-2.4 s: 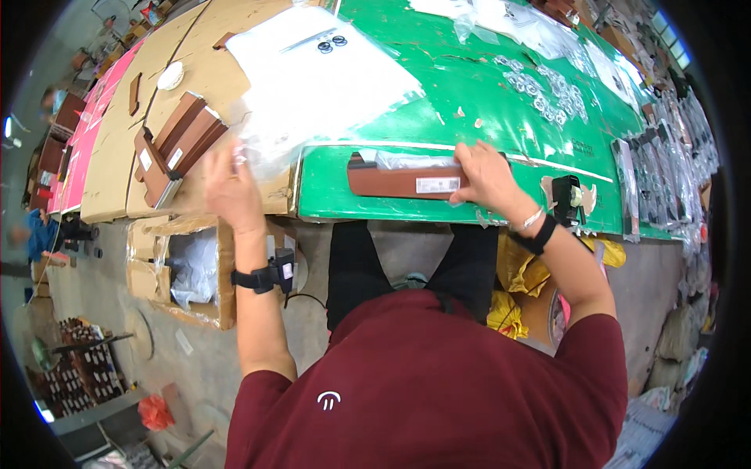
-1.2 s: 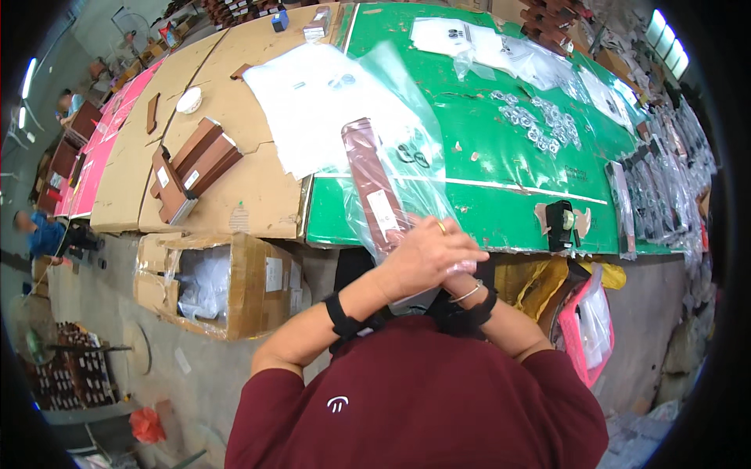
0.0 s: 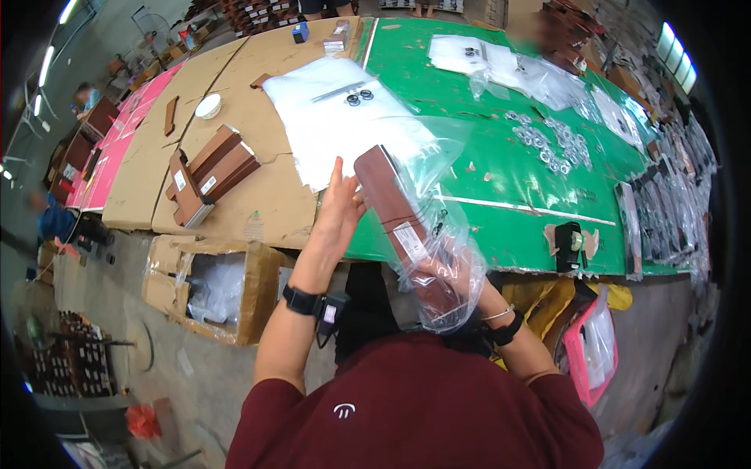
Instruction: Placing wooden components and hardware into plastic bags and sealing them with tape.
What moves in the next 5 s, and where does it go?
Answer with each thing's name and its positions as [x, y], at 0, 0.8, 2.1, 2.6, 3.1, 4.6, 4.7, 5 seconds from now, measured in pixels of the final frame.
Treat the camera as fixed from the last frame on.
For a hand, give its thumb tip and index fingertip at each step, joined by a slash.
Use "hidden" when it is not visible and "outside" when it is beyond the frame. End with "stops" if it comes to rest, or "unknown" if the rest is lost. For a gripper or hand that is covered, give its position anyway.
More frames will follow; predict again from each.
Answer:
brown wooden component with white label: [407, 234] [305, 190] [327, 202] [370, 208] [389, 178] [402, 190] stops
clear plastic bag with warning symbols: [422, 217] [350, 166] [380, 178] [411, 164] [434, 161] [420, 233] [436, 233] [419, 222]
left hand: [357, 178]/[353, 161] [255, 154]/[267, 145] [279, 176]/[287, 166] [293, 206]/[289, 187] [335, 198]/[328, 177] [464, 249]/[477, 222] [489, 253]/[502, 228] [489, 242]/[490, 218]
right hand: [419, 266]/[421, 249] [513, 240]/[507, 224] [469, 189]/[460, 184] [510, 154]/[501, 155] [518, 143]/[509, 141] [540, 198]/[533, 195] [553, 235]/[545, 230] [531, 219]/[525, 213]

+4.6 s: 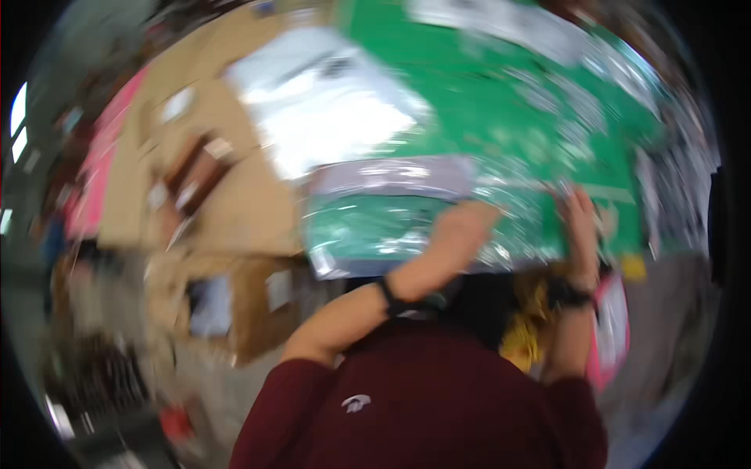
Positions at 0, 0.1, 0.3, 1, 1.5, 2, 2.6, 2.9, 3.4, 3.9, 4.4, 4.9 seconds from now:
clear plastic bag with warning symbols: [428, 217] [446, 215] [428, 203] [422, 206] [429, 215] [432, 217] [441, 219] [445, 217] [438, 211] [439, 210] [436, 209] [400, 207]
left hand: [477, 239]/[492, 210] [505, 244]/[519, 217] [504, 229]/[506, 203] [527, 222]/[508, 212] [512, 211]/[503, 216] [536, 218]/[522, 225] [458, 237]/[462, 233] [460, 220]/[467, 217] [460, 232]/[475, 218] [462, 228]/[477, 214] [463, 228]/[478, 215] [463, 223]/[471, 209]
right hand: [561, 179]/[553, 174] [573, 220]/[565, 213] [550, 201]/[543, 193] [547, 198]/[536, 189] [548, 214]/[539, 206] [503, 226]/[499, 227] [505, 214]/[477, 204] [559, 177]/[520, 179] [537, 159]/[527, 160] [506, 175]/[513, 147] [523, 170]/[520, 171] [447, 167]/[453, 164]

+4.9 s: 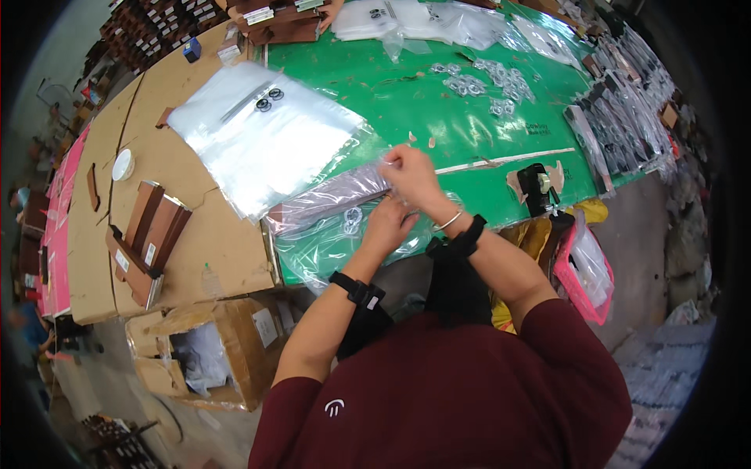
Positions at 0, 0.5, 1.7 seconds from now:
left hand: [413, 217]/[416, 201] [391, 238]/[388, 229] [377, 190]/[369, 172]
right hand: [383, 170]/[387, 165] [377, 183]/[376, 175] [449, 234]/[452, 227]

